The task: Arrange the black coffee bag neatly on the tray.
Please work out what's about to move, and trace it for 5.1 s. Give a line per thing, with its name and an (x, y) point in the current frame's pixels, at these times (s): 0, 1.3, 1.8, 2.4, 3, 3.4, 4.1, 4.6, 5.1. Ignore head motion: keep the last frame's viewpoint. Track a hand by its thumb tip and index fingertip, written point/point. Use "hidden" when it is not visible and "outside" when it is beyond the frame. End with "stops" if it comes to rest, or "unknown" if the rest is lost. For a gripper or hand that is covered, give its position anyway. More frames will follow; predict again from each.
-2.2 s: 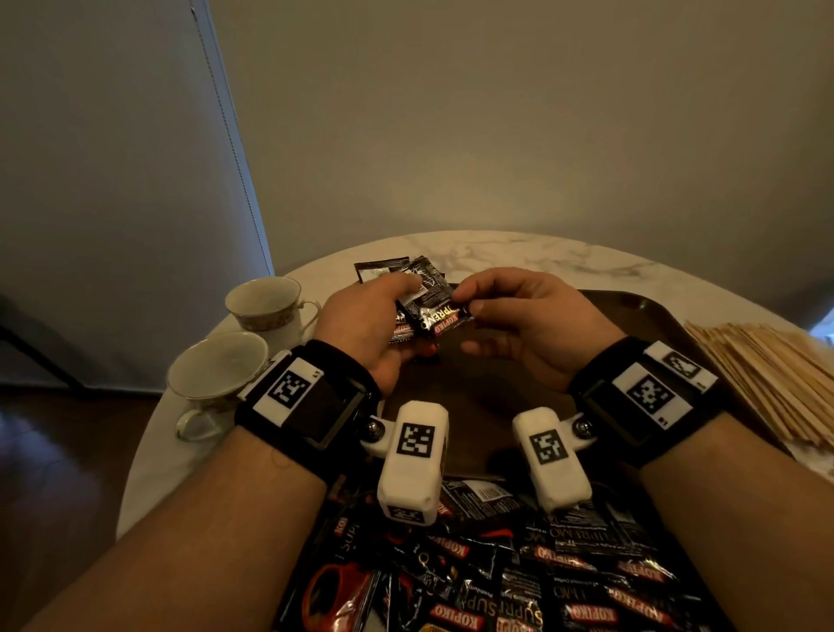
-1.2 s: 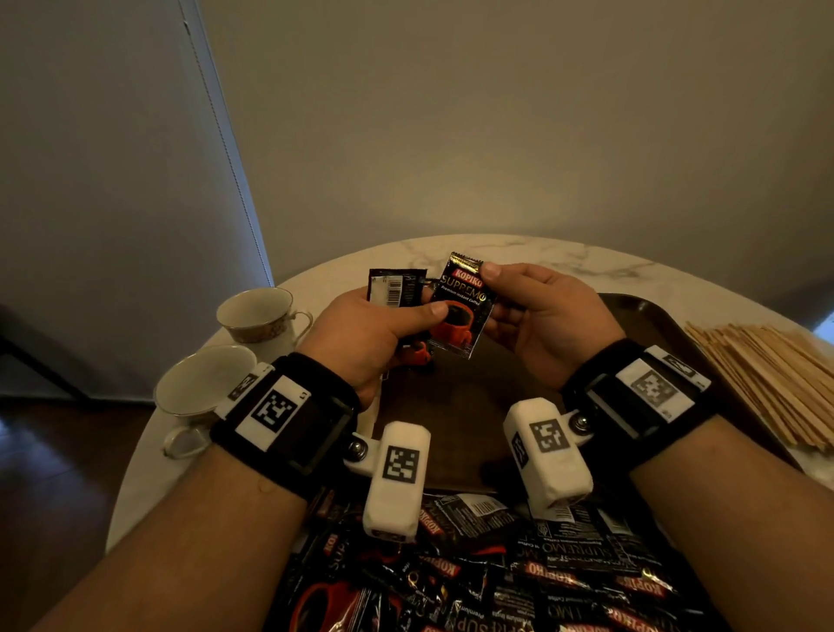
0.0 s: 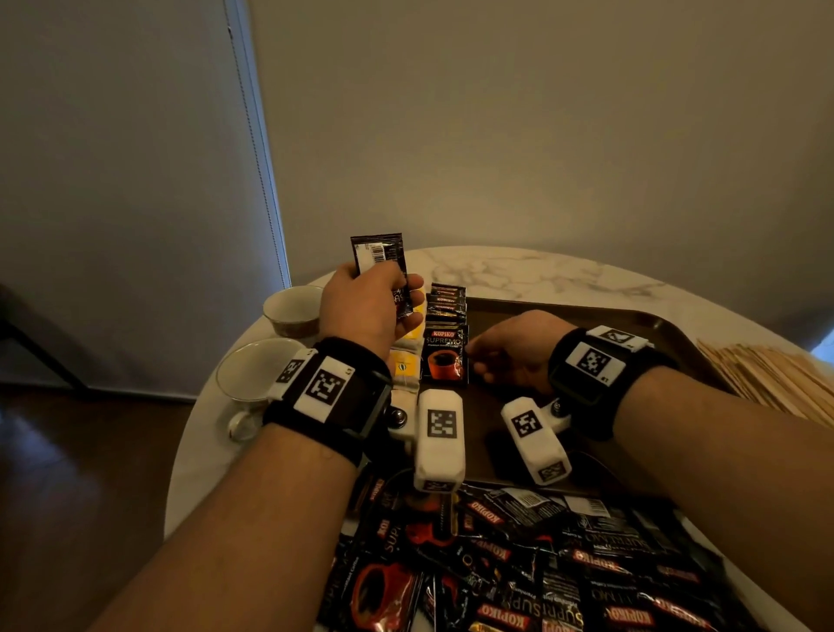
black coffee sachet: (382, 267) (488, 326) (473, 350) (443, 377) (443, 377) (444, 378) (446, 386) stops
bunch of black coffee sachets: hidden hidden hidden hidden hidden hidden hidden (444, 539) (428, 526)
left hand: (395, 280)/(395, 264) (458, 310)/(464, 292) (439, 286)/(425, 272) (409, 274)/(401, 264) (405, 272)/(401, 264) (404, 274)/(402, 267) (411, 264)/(410, 258) (382, 497)/(377, 466) (359, 623)/(369, 487)
right hand: (471, 350)/(469, 351) (499, 337)/(493, 323) (495, 360)/(490, 353) (473, 371)/(467, 371) (468, 373)/(468, 373) (465, 373)/(467, 373) (469, 352)/(471, 357) outside/(447, 498) (466, 552)/(413, 488)

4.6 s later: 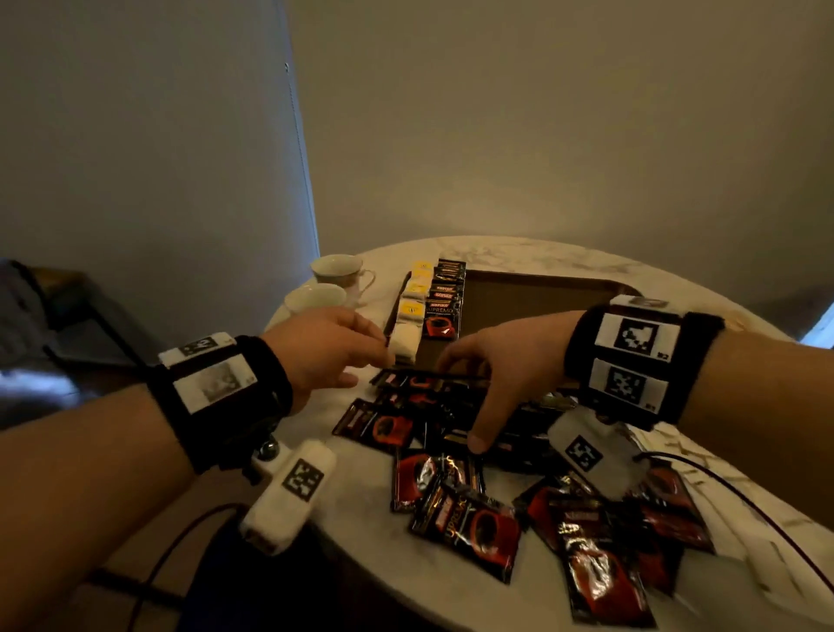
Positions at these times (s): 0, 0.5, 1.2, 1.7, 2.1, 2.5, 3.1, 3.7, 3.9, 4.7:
bunch of black coffee sachets: (430, 388) (422, 390) (418, 355) (453, 301) (482, 274) (471, 276) (431, 268) (439, 262) (436, 263) (397, 239)
black coffee sachet: hidden hidden hidden hidden hidden hidden (488, 247) (473, 253) (473, 254) (455, 302)
left hand: (391, 361)/(389, 344) (376, 443)/(384, 375) (397, 327)/(395, 325) (430, 275)/(438, 252) (486, 264)/(499, 269) (477, 270)/(488, 267) (443, 258)/(453, 255) (463, 293)/(468, 261) (462, 291)/(464, 267) (419, 253)/(424, 244)
right hand: (472, 443)/(435, 376) (443, 396)/(413, 367) (428, 361)/(397, 329) (458, 299)/(440, 262) (489, 273)/(482, 230) (481, 271)/(473, 241) (496, 269)/(496, 268) (478, 273)/(480, 256) (487, 261)/(486, 267) (474, 315)/(469, 314)

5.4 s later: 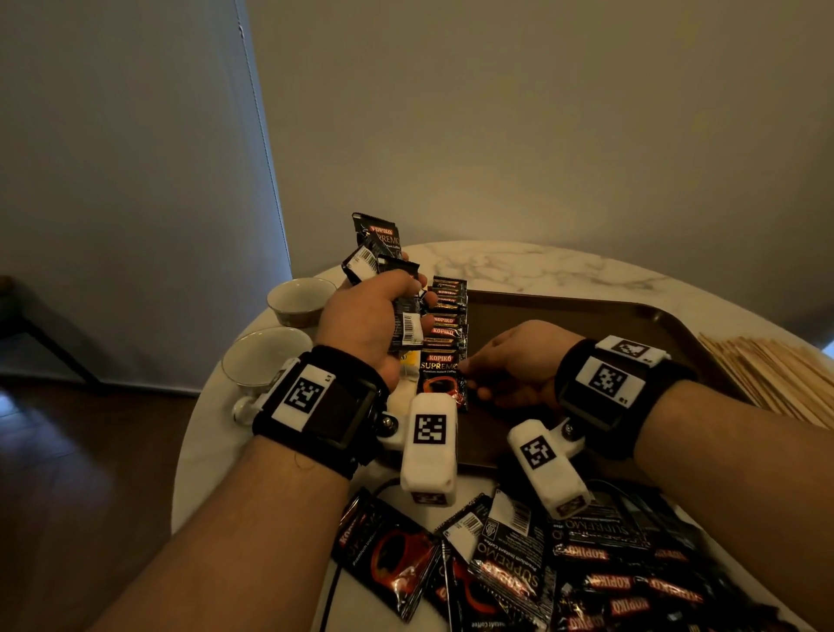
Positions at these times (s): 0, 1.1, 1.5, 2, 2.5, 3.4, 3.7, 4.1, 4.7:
bunch of black coffee sachets: (387, 274) (433, 301) (448, 295) (432, 290) (382, 277) (391, 275) (435, 290) (439, 300) (424, 301)
black coffee sachet: (443, 378) (474, 393) (474, 393) (474, 393) (474, 393) hidden hidden hidden hidden
black coffee sachet: hidden (476, 311) (498, 325) (487, 327) (470, 392) (444, 398) stops
black coffee sachet: hidden hidden hidden hidden hidden hidden hidden (470, 315) (454, 286)
left hand: (416, 288)/(421, 278) (460, 301)/(461, 300) (487, 322)/(489, 301) (467, 339)/(468, 307) (408, 286)/(418, 287) (420, 288)/(427, 290) (462, 314)/(465, 301) (454, 275)/(464, 296) (432, 265)/(446, 278)
right hand: (460, 368)/(465, 370) (475, 327)/(486, 316) (510, 313)/(502, 287) (504, 291)/(502, 291) (487, 369)/(482, 358) (464, 375)/(467, 376) (479, 303)/(478, 328) (483, 311)/(476, 306) (498, 301)/(474, 289)

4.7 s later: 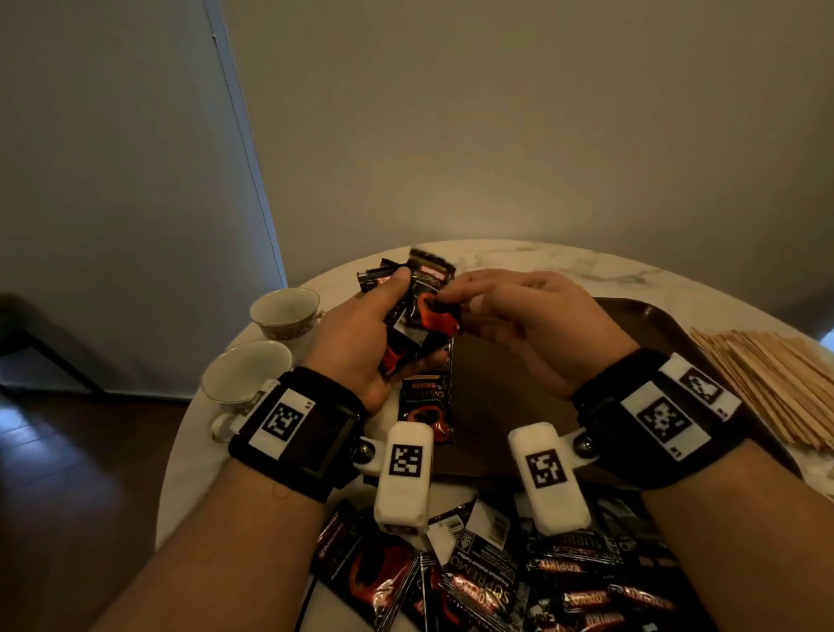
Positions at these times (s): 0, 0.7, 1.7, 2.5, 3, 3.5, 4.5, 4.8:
bunch of black coffee sachets: (401, 310) (400, 312) (353, 282) (364, 288) (366, 289) (408, 291) (425, 288) (425, 295)
black coffee sachet: (434, 292) (458, 311) (430, 423) stops
black coffee sachet: hidden hidden (370, 280) (379, 287) (381, 289) (438, 292) (473, 294) (477, 301)
left hand: (407, 274)/(424, 286) (442, 328)/(437, 311) (369, 270)/(377, 275) (379, 280)/(388, 286) (379, 282)/(387, 287) (434, 297)/(432, 292) (459, 299)/(458, 282) (462, 316)/(459, 294)
right hand: (474, 307)/(450, 296) (490, 304)/(491, 294) (458, 394)/(457, 396) (471, 341)/(463, 341) (468, 310)/(463, 311) (462, 289)/(458, 302) (475, 302)/(477, 275) (498, 279)/(485, 284)

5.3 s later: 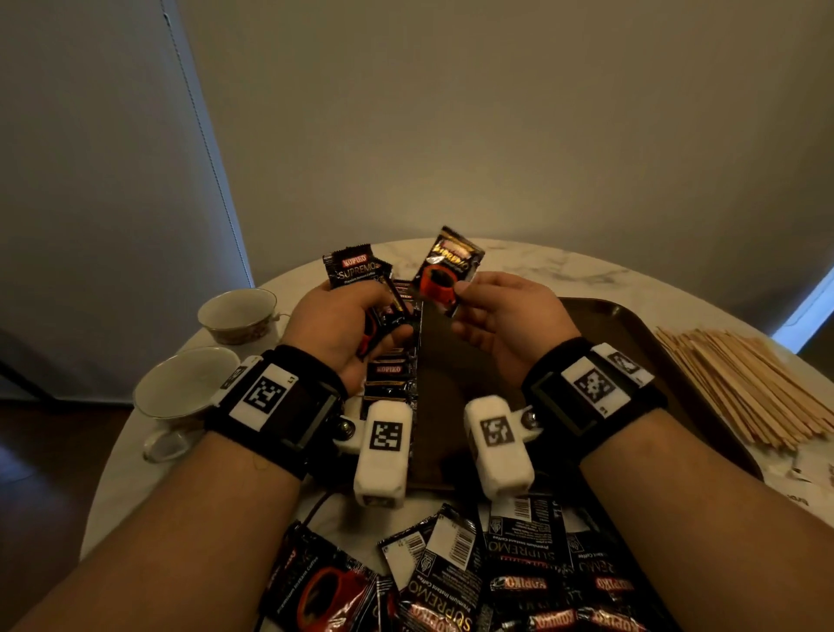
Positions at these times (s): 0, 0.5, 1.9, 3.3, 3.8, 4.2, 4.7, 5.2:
bunch of black coffee sachets: (365, 287) (343, 273) (381, 278) (343, 282) (341, 278) (344, 282) (393, 283) (389, 270)
black coffee sachet: (447, 270) (446, 298) hidden (431, 283) (431, 283) (431, 283) hidden hidden
black coffee sachet: hidden hidden (419, 296) (461, 285) (439, 302) (438, 303) (430, 295) (430, 295)
black coffee sachet: hidden hidden hidden hidden hidden hidden (409, 289) (440, 297)
left hand: (389, 300)/(386, 286) (367, 281)/(360, 274) (412, 283)/(410, 274) (369, 271)/(373, 281) (367, 269)/(369, 277) (375, 275)/(375, 280) (409, 299)/(407, 281) (422, 291)/(417, 277)
right hand: (457, 291)/(459, 285) (463, 306)/(468, 306) (443, 285)/(439, 284) (478, 294)/(478, 292) (459, 306)/(465, 308) (462, 304)/(462, 306) (444, 272)/(441, 286) (448, 284)/(446, 290)

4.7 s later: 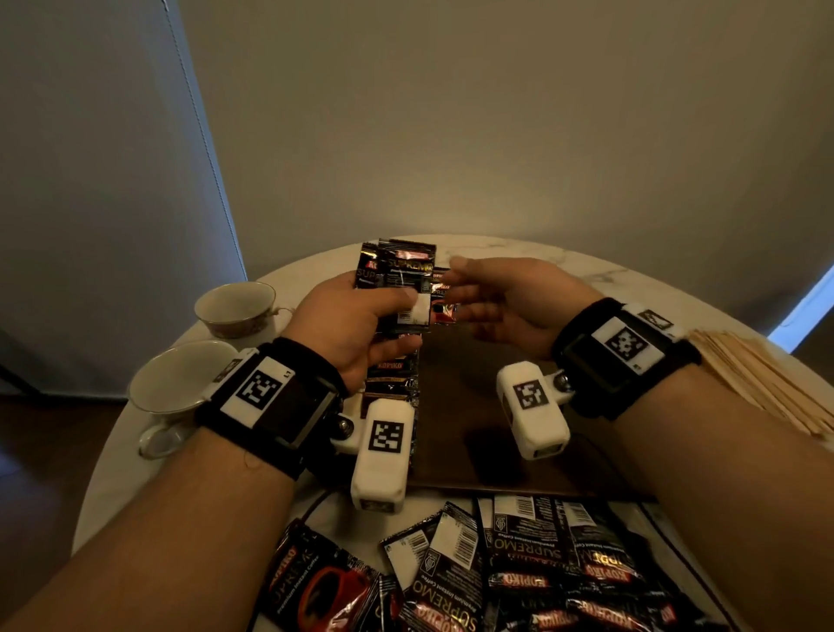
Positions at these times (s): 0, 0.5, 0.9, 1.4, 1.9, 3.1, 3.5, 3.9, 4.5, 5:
black coffee sachet: (412, 284) (466, 295) (453, 294) (462, 300) (467, 281) (433, 310) (433, 299) stops
black coffee sachet: hidden hidden (389, 275) (385, 281) (349, 262) (344, 269) (354, 273) (416, 289) (409, 313) (445, 319)
left hand: (412, 294)/(410, 276) (426, 286)/(421, 272) (422, 322)/(425, 284) (427, 327)/(418, 290) (380, 276)/(377, 271) (356, 262)/(367, 267) (363, 267)/(369, 267) (423, 280)/(428, 277) (406, 266)/(404, 278) (373, 263)/(369, 270)
right hand: (448, 267)/(444, 281) (452, 280)/(450, 285) (435, 303)/(441, 259) (462, 265)/(442, 276) (486, 295)/(490, 292) (464, 301)/(466, 310) (478, 286)/(472, 287) (439, 322)/(440, 311) (438, 321)/(439, 309) (468, 328)/(469, 322)

